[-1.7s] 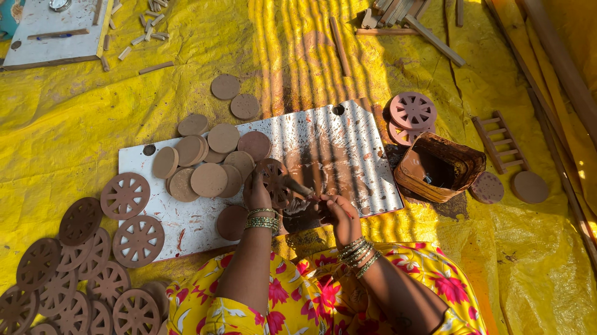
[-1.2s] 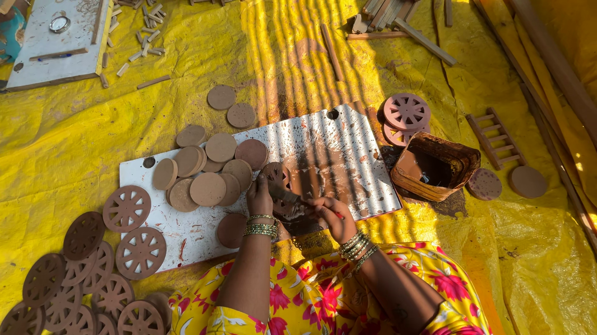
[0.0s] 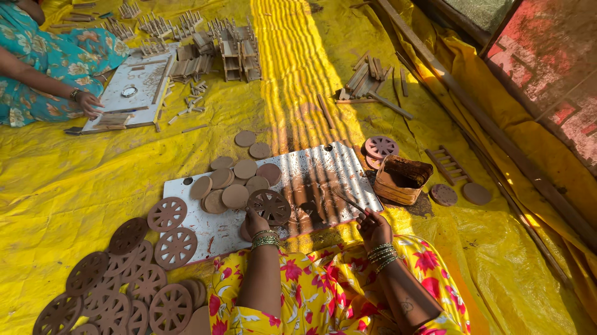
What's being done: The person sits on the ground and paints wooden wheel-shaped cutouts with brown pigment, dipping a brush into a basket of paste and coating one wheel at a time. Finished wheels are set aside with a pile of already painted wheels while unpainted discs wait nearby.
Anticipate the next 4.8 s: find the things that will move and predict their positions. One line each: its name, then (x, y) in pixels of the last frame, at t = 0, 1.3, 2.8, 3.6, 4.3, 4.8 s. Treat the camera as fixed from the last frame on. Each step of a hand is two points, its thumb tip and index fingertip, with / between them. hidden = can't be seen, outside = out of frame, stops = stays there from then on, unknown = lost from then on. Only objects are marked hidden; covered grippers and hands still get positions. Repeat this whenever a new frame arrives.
brown spoked wooden wheel: (269, 207) (280, 216) (295, 220) (291, 219) stops
red-handled paintbrush: (353, 204) (369, 218) (326, 226) (336, 213) (340, 219) (319, 234)
left hand: (239, 197)/(248, 194) (250, 212)/(262, 206) (296, 224)/(292, 212) (286, 219)/(284, 210) (287, 231)/(276, 209) (283, 227)/(275, 210)
right hand: (372, 203)/(363, 201) (399, 219)/(382, 216) (353, 213)/(342, 219) (338, 217)/(338, 210) (343, 223)/(342, 219) (326, 243)/(326, 236)

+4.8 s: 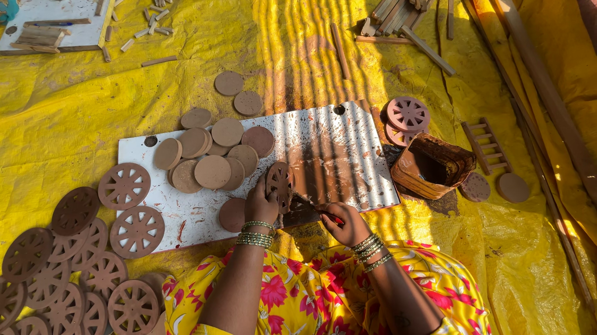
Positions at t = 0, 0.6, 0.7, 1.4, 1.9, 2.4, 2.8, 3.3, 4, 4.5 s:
brown spoked wooden wheel: (279, 186) (279, 182) (277, 182) (285, 190) (284, 187) (292, 185) stops
red-handled paintbrush: (315, 207) (313, 208) (315, 205) (318, 207) (339, 194) (334, 205) (322, 209) stops
left hand: (274, 193)/(265, 172) (270, 193)/(260, 169) (270, 193)/(259, 170) (276, 198)/(269, 178) (282, 193)/(271, 167) (282, 196)/(276, 168) (287, 207)/(274, 181) (290, 204)/(274, 181) (286, 205)/(275, 185) (286, 207)/(274, 186)
right hand: (322, 219)/(323, 209) (318, 217)/(321, 212) (323, 217)/(325, 214) (323, 213)/(326, 208) (341, 199)/(343, 195) (338, 209)/(334, 206) (327, 212)/(325, 214) (328, 214)/(326, 212) (324, 219)/(324, 219) (324, 218)/(326, 218)

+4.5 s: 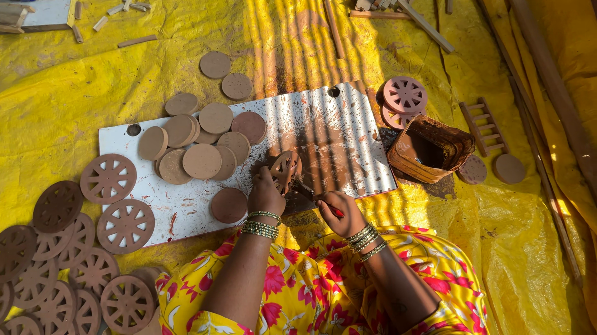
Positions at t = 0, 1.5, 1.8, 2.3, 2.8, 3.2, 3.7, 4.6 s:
left hand: (280, 194)/(267, 172) (283, 191)/(276, 158) (277, 183)/(267, 156) (282, 187)/(271, 155) (281, 187)/(273, 156) (278, 185)/(267, 155) (278, 182)/(266, 152) (274, 182)/(262, 155)

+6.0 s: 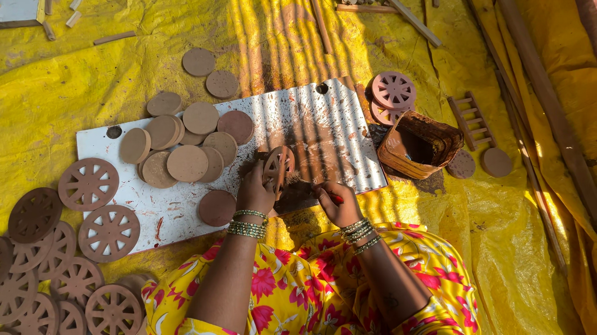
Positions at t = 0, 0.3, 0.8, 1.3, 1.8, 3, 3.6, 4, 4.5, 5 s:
left hand: (268, 183)/(260, 161) (268, 184)/(258, 160) (265, 182)/(255, 158) (263, 179)/(253, 156) (264, 183)/(254, 152) (273, 181)/(266, 153) (277, 185)/(275, 156) (274, 188)/(272, 152) (269, 183)/(267, 151) (266, 183)/(258, 152)
right hand: (320, 192)/(318, 190) (314, 194)/(311, 190) (312, 194)/(312, 192) (311, 196)/(310, 192) (326, 187)/(325, 184) (311, 192)/(309, 187) (307, 201)/(308, 194) (312, 202)/(315, 200) stops

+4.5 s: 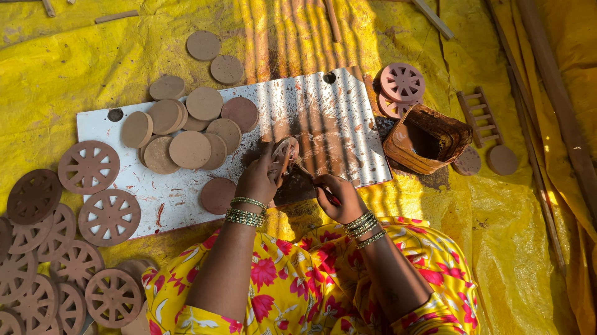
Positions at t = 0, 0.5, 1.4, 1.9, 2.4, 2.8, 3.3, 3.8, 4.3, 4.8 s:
red-handled paintbrush: (313, 179) (308, 181) (308, 183) (308, 179) (316, 183) (306, 184) (317, 171) (325, 179) (336, 175) (317, 178)
left hand: (271, 173)/(270, 140) (268, 173)/(261, 141) (267, 177)/(262, 143) (271, 177)/(263, 143) (271, 176)/(265, 144) (270, 180)/(271, 147) (268, 178)/(258, 144) (269, 169)/(257, 142) (261, 164)/(260, 148) (268, 171)/(259, 143)
right hand: (318, 192)/(315, 182) (314, 193)/(312, 187) (313, 194)/(312, 188) (314, 186)/(312, 178) (319, 188)/(315, 183) (310, 196)/(308, 191) (322, 177)/(319, 171) (327, 177)/(323, 180) (338, 176)/(337, 170) (323, 180)/(318, 179)

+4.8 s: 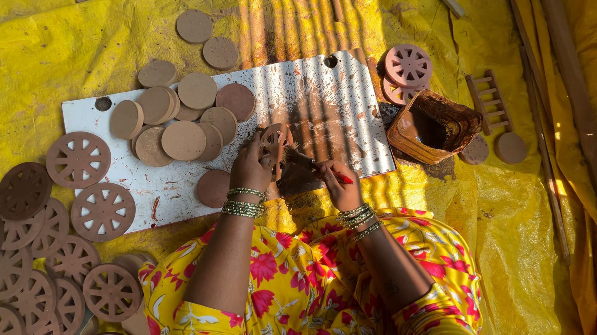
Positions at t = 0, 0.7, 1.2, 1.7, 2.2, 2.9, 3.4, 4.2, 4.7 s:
red-handled paintbrush: (317, 167) (320, 171) (314, 166) (314, 169) (311, 168) (314, 175) (311, 175) (302, 183) (299, 181)
right hand: (324, 168)/(319, 168) (321, 169)/(324, 175) (318, 171)/(317, 171) (314, 171)/(312, 168) (315, 173)/(313, 171) (315, 175)/(314, 177) (314, 177)/(313, 178) (304, 191)/(304, 189) (300, 187)/(296, 179)

